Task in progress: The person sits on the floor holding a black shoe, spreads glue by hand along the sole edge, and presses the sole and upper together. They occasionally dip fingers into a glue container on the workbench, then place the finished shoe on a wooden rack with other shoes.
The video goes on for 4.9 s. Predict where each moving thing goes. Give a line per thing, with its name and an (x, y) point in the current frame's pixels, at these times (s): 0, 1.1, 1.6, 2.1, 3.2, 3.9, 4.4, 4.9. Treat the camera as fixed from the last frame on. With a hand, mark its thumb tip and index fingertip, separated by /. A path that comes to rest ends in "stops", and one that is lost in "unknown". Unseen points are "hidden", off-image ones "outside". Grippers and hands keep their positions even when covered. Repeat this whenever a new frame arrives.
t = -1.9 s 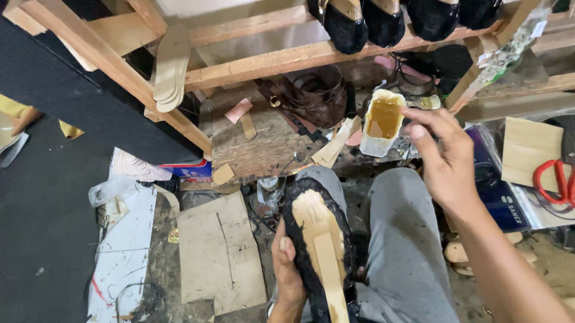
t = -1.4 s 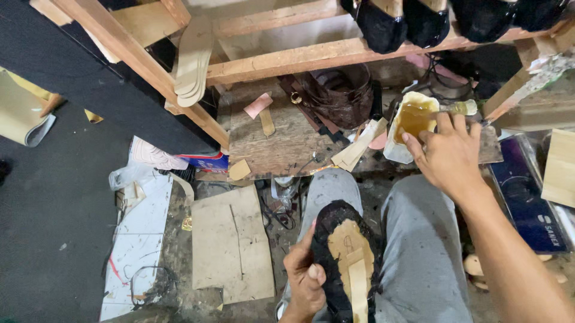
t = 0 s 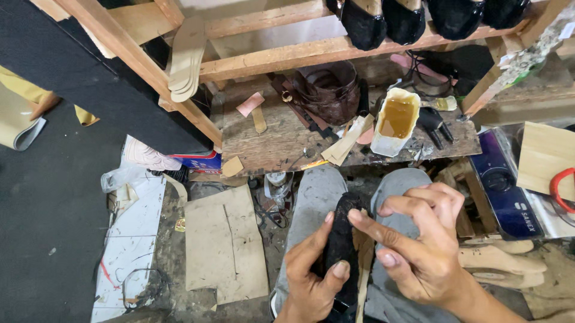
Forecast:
black shoe with tan insole: (347, 256) (345, 254) (347, 255) (349, 259) (346, 262) (325, 268) (331, 267) (335, 268)
left hand: (346, 262)/(330, 216) (345, 256)/(327, 211) (353, 265)/(333, 218) (354, 276)/(334, 226) (338, 274)/(325, 227) (287, 262)/(324, 236) (294, 265)/(317, 223) (301, 268)/(316, 224)
right hand: (376, 251)/(357, 213) (372, 250)/(364, 226) (382, 250)/(372, 224) (384, 252)/(368, 225) (374, 251)/(360, 221) (409, 244)/(385, 225) (391, 247)/(373, 243) (373, 258)/(356, 231)

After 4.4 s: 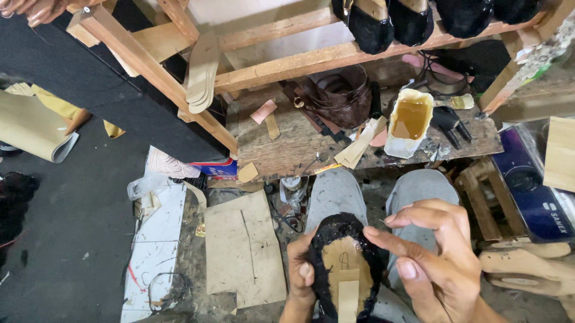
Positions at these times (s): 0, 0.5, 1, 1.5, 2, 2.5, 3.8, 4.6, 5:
black shoe with tan insole: (346, 271) (350, 272) (337, 268) (348, 267) (355, 251) (323, 255) (366, 264) (369, 269) (369, 269)
left hand: (308, 269)/(331, 226) (316, 272)/(330, 228) (300, 260)/(330, 229) (316, 267)/(321, 225) (357, 279)/(341, 235) (290, 231)/(311, 219) (346, 271)/(342, 221) (344, 266)/(345, 217) (343, 260)/(347, 215)
right hand: (404, 250)/(386, 246) (385, 262)/(368, 234) (411, 261)/(393, 244) (419, 275)/(392, 254) (408, 272)/(386, 236) (397, 141)/(412, 120) (425, 270)/(386, 219) (396, 272)/(377, 230) (393, 278)/(378, 236)

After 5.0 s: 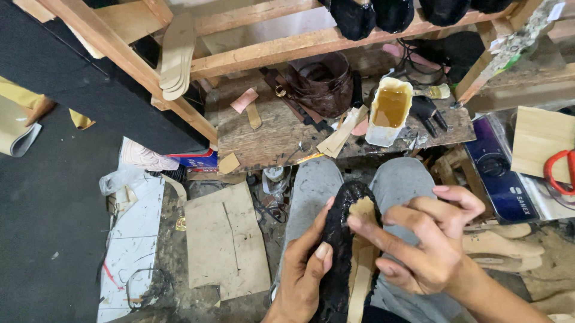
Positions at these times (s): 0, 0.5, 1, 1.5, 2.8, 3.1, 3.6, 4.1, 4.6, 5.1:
black shoe with tan insole: (351, 254) (351, 255) (348, 256) (348, 256) (350, 255) (348, 252) (340, 244) (339, 245) (325, 250) (329, 251)
left hand: (327, 246)/(330, 203) (326, 244)/(333, 203) (330, 247)/(332, 202) (330, 247)/(333, 203) (335, 252)/(333, 207) (332, 249)/(330, 204) (339, 245)/(323, 200) (330, 245)/(319, 203) (286, 241)/(304, 215) (291, 250)/(311, 213)
right hand: (374, 261)/(360, 221) (370, 263)/(357, 227) (371, 271)/(354, 240) (373, 261)/(355, 231) (381, 233)/(366, 206) (373, 247)/(363, 215) (382, 257)/(363, 226) (371, 252)/(361, 212) (452, 256)/(429, 215) (417, 230)/(408, 203)

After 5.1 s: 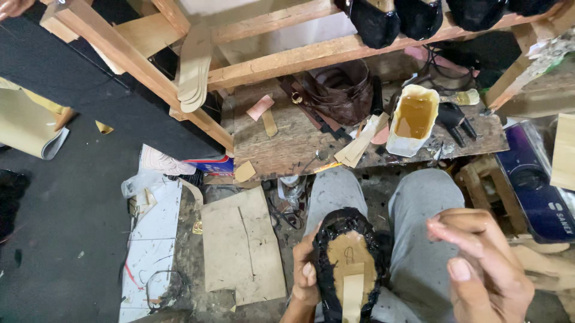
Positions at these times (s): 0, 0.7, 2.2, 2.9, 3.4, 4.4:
black shoe with tan insole: (349, 267) (333, 247) (367, 274) (364, 275) (364, 276) (341, 248)
left hand: (309, 267)/(330, 226) (297, 240)/(309, 214) (345, 287)/(346, 237) (339, 277)/(343, 231) (342, 282)/(344, 234) (309, 240)/(315, 213)
right hand: (450, 258)/(438, 225) (395, 145)/(405, 131) (402, 284)/(383, 236) (395, 298)/(378, 261) (400, 287)/(379, 257) (387, 140)/(398, 121)

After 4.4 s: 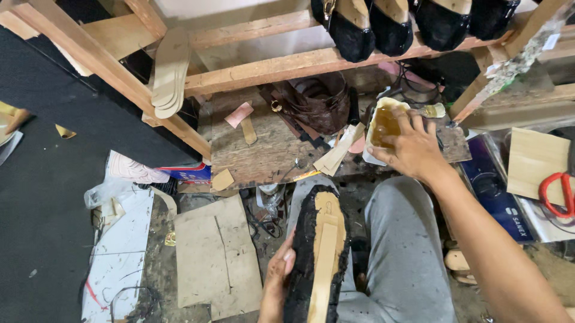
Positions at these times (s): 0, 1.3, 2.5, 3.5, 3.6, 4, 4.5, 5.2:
black shoe with tan insole: (320, 256) (342, 273) (339, 279) (333, 280) (334, 280) (329, 278) (329, 279) (337, 279)
left hand: (289, 248)/(294, 221) (325, 294)/(318, 241) (313, 277)/(319, 233) (309, 274)/(312, 232) (307, 272)/(311, 231) (306, 270)/(308, 227) (306, 270)/(307, 226) (314, 291)/(317, 241)
right hand: (363, 150)/(373, 132) (373, 292)/(355, 238) (371, 295)/(353, 263) (364, 317)/(344, 277) (364, 315)/(344, 270) outside/(340, 293) outside/(342, 299) (372, 293)/(352, 262)

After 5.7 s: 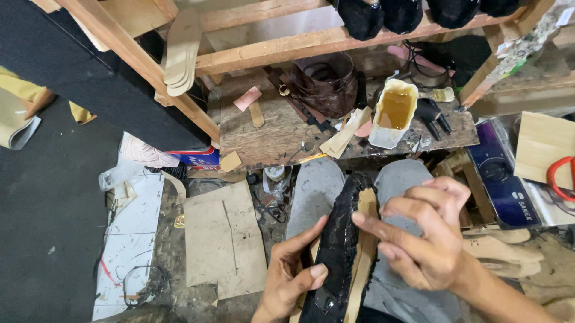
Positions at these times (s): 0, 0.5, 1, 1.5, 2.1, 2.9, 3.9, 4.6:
black shoe with tan insole: (345, 251) (337, 248) (335, 239) (333, 209) (321, 205) (331, 209) (337, 220) (337, 220)
left hand: (322, 269)/(325, 221) (326, 270)/(314, 218) (333, 256)/(317, 212) (312, 274)/(303, 189) (315, 227)/(308, 205) (321, 239)/(318, 222) (329, 251)/(324, 236) (326, 253)/(324, 239)
right hand: (379, 242)/(362, 213) (397, 214)/(380, 191) (396, 188)/(389, 155) (388, 172)/(389, 151) (387, 111)/(395, 91) (374, 243)/(340, 203) (372, 271)/(355, 231) (364, 258)/(351, 222)

